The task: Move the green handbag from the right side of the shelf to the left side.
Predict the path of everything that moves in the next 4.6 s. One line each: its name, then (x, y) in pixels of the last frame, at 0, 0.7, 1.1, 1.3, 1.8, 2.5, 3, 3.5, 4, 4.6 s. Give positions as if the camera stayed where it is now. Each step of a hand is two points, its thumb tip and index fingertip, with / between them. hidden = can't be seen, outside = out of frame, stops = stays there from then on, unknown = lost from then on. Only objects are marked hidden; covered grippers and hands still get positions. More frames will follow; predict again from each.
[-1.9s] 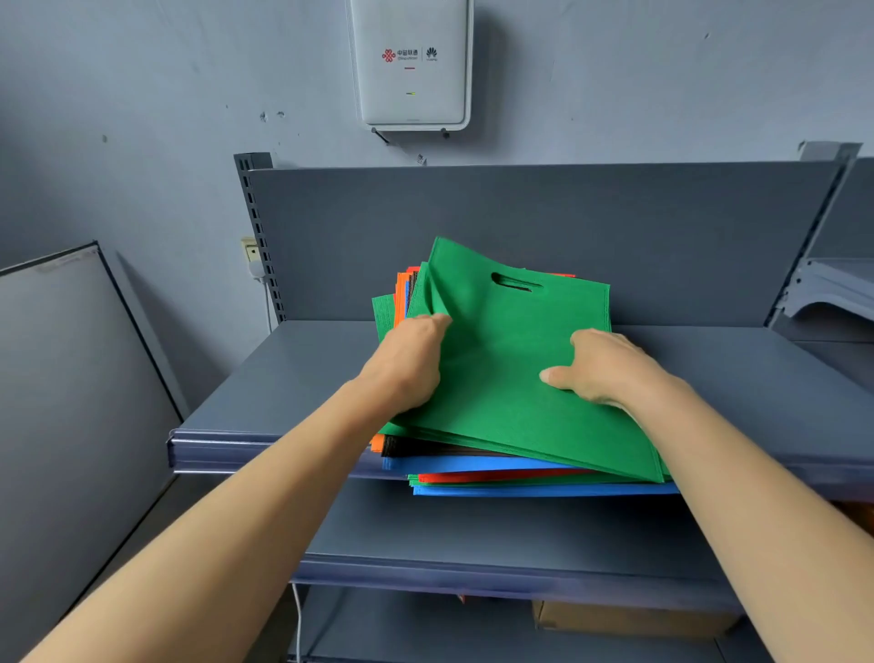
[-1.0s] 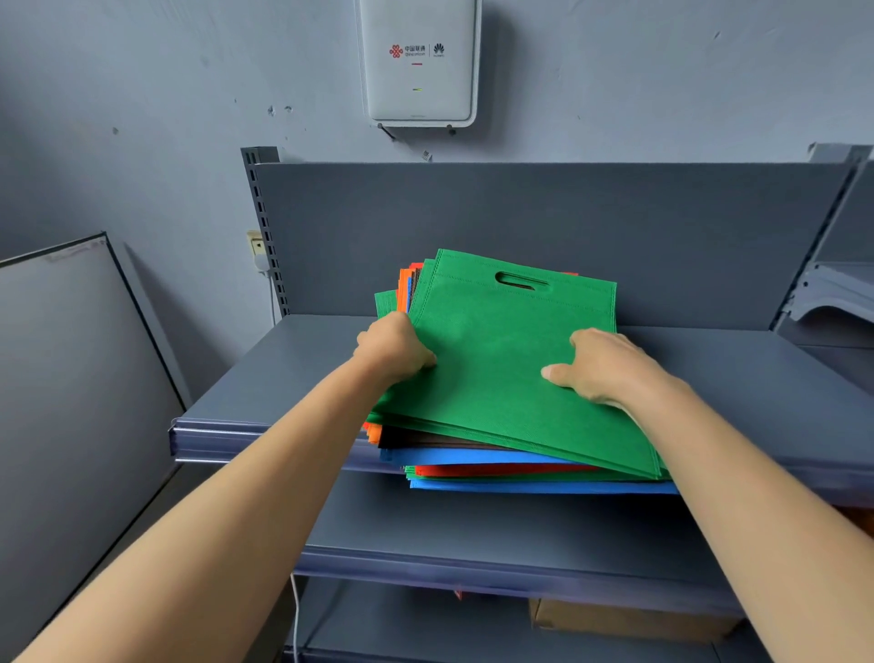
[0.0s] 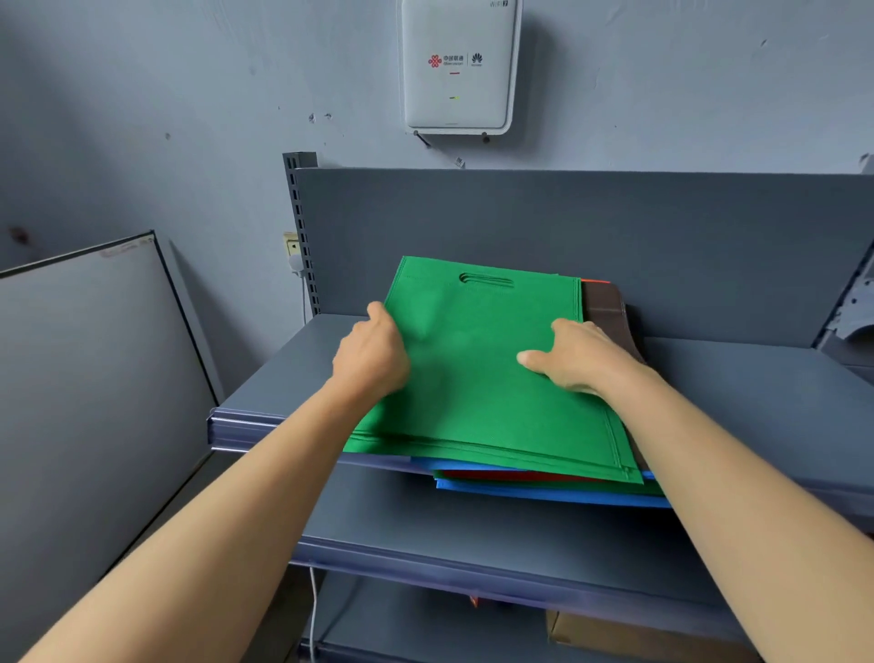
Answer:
green non-woven handbags: (481, 366) (485, 354) (362, 379) (184, 404) hidden hidden hidden hidden hidden hidden
left hand: (380, 350)/(380, 331) (365, 336)/(381, 296) (185, 390)/(200, 316) (16, 433)/(21, 325) outside unknown
right hand: (519, 348)/(554, 336) (569, 320)/(550, 271) (483, 339)/(435, 249) (405, 344)/(342, 235) outside unknown

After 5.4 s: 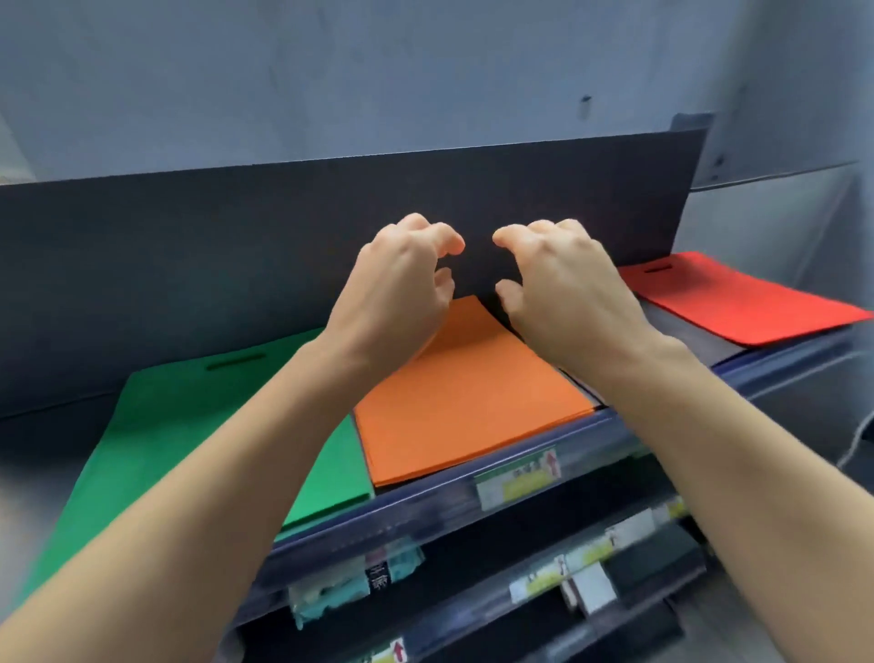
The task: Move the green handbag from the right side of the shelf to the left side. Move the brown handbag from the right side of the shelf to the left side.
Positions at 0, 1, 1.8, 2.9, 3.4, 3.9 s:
left hand: (443, 261)/(461, 232) outside outside outside outside outside
right hand: (503, 267)/(498, 236) outside outside outside outside outside

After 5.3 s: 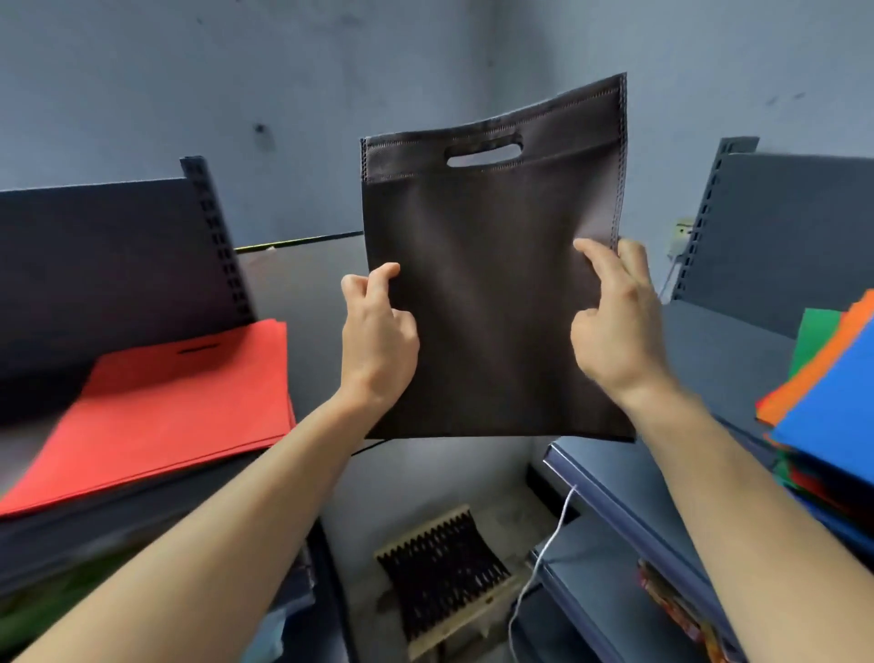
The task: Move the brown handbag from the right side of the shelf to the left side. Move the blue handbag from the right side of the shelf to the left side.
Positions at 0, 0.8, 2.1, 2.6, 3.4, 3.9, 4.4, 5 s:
brown non-woven handbags: (494, 280) outside hidden hidden hidden hidden hidden hidden
left hand: (392, 310)/(394, 262) outside unknown
right hand: (605, 312)/(583, 238) outside unknown

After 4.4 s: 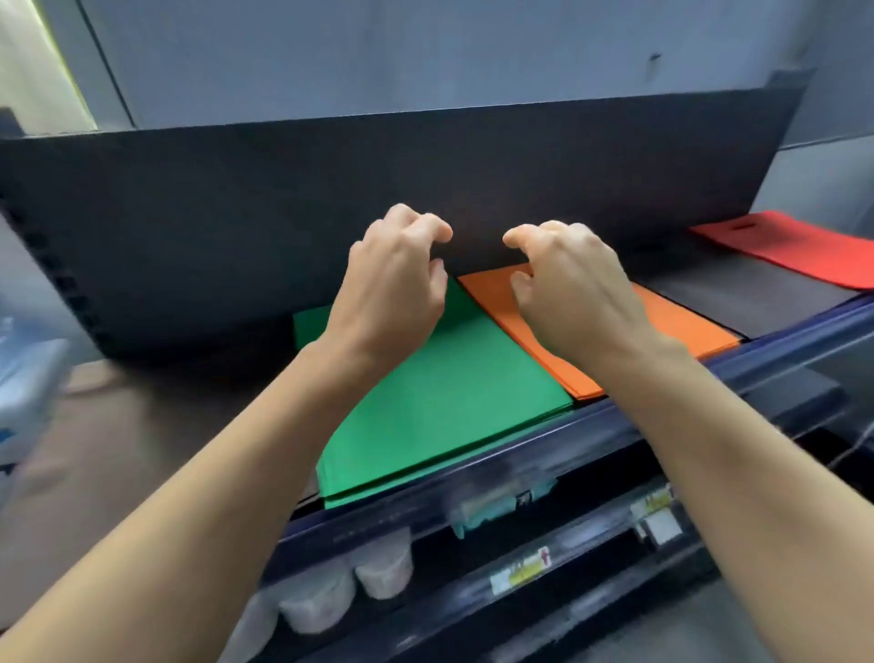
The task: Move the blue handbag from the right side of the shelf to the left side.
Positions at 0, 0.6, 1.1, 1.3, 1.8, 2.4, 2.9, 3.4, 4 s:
left hand: (437, 253)/(448, 223) outside outside outside outside outside outside outside outside
right hand: (529, 264)/(513, 240) outside outside outside outside outside outside outside outside

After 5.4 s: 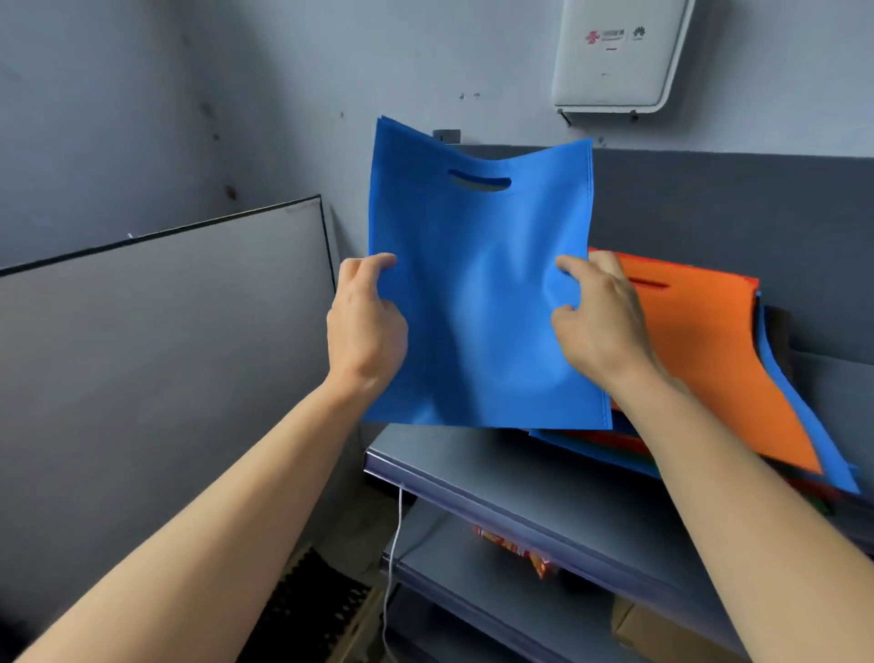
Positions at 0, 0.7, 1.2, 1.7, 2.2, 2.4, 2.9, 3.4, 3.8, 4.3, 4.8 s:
blue non-woven handbags: (483, 290) outside hidden hidden hidden hidden hidden hidden hidden hidden hidden
left hand: (369, 303)/(387, 253) outside unknown
right hand: (576, 302)/(565, 249) (105, 388)/(53, 301) unknown

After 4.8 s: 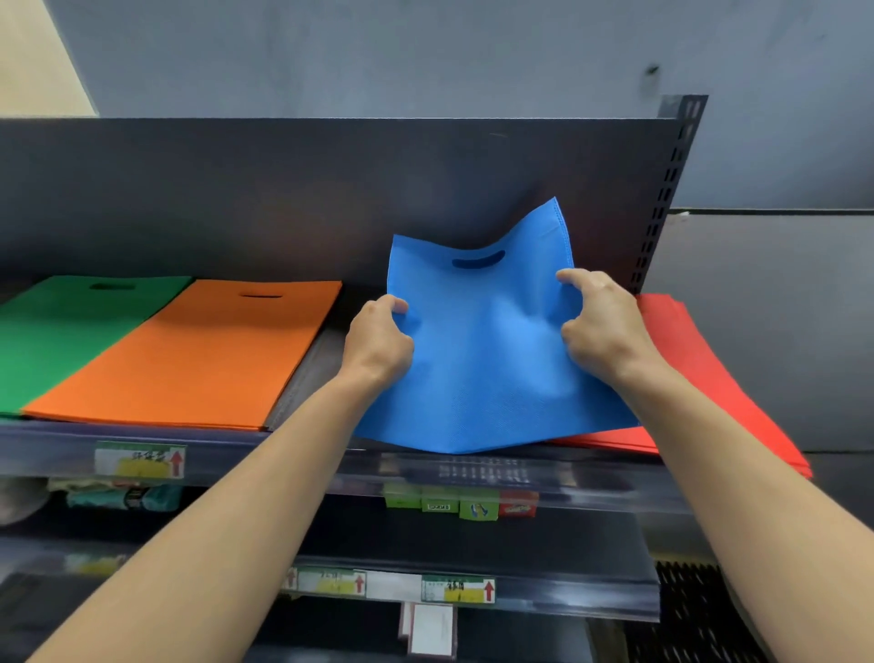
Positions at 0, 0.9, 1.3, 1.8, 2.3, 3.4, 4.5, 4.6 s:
blue non-woven handbags: (485, 344) (389, 326) (166, 323) outside outside outside outside outside
left hand: (386, 338)/(401, 301) (289, 319)/(302, 277) (28, 326)/(63, 290) outside outside outside outside outside
right hand: (582, 323)/(563, 267) (485, 295)/(455, 252) (259, 282)/(237, 238) outside outside outside outside outside

